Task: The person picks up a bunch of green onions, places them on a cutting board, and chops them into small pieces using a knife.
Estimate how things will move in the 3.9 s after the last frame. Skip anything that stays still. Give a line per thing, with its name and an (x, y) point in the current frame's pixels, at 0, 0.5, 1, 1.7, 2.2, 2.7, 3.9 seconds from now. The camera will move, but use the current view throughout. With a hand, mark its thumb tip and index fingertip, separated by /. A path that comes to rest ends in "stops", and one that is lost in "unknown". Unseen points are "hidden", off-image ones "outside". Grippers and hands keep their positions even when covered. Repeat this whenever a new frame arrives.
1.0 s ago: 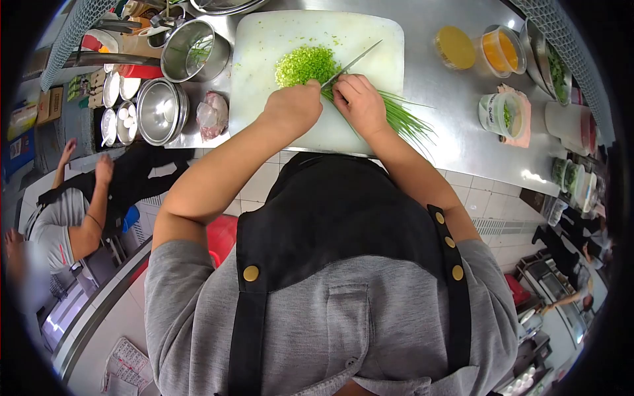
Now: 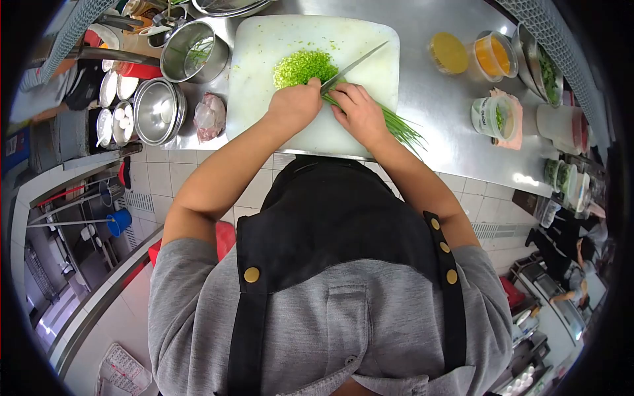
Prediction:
kitchen knife: (352, 65) (352, 66) (350, 73) (353, 73) (357, 67) (337, 62) (337, 56)
bunch of green onions: (380, 115) (381, 115) (383, 116) (382, 114) (378, 114) (368, 106) (374, 111)
left hand: (314, 99)/(307, 94) (316, 96)/(310, 93) (309, 102)/(305, 100) (314, 105)/(308, 102) (320, 98)/(313, 93) (301, 98)/(295, 94) (309, 96)/(301, 92)
right hand: (335, 107)/(333, 95) (336, 105)/(337, 100) (336, 101)/(339, 97) (336, 101)/(338, 97) (333, 114)/(335, 99) (323, 100)/(324, 88) (331, 103)/(334, 93)

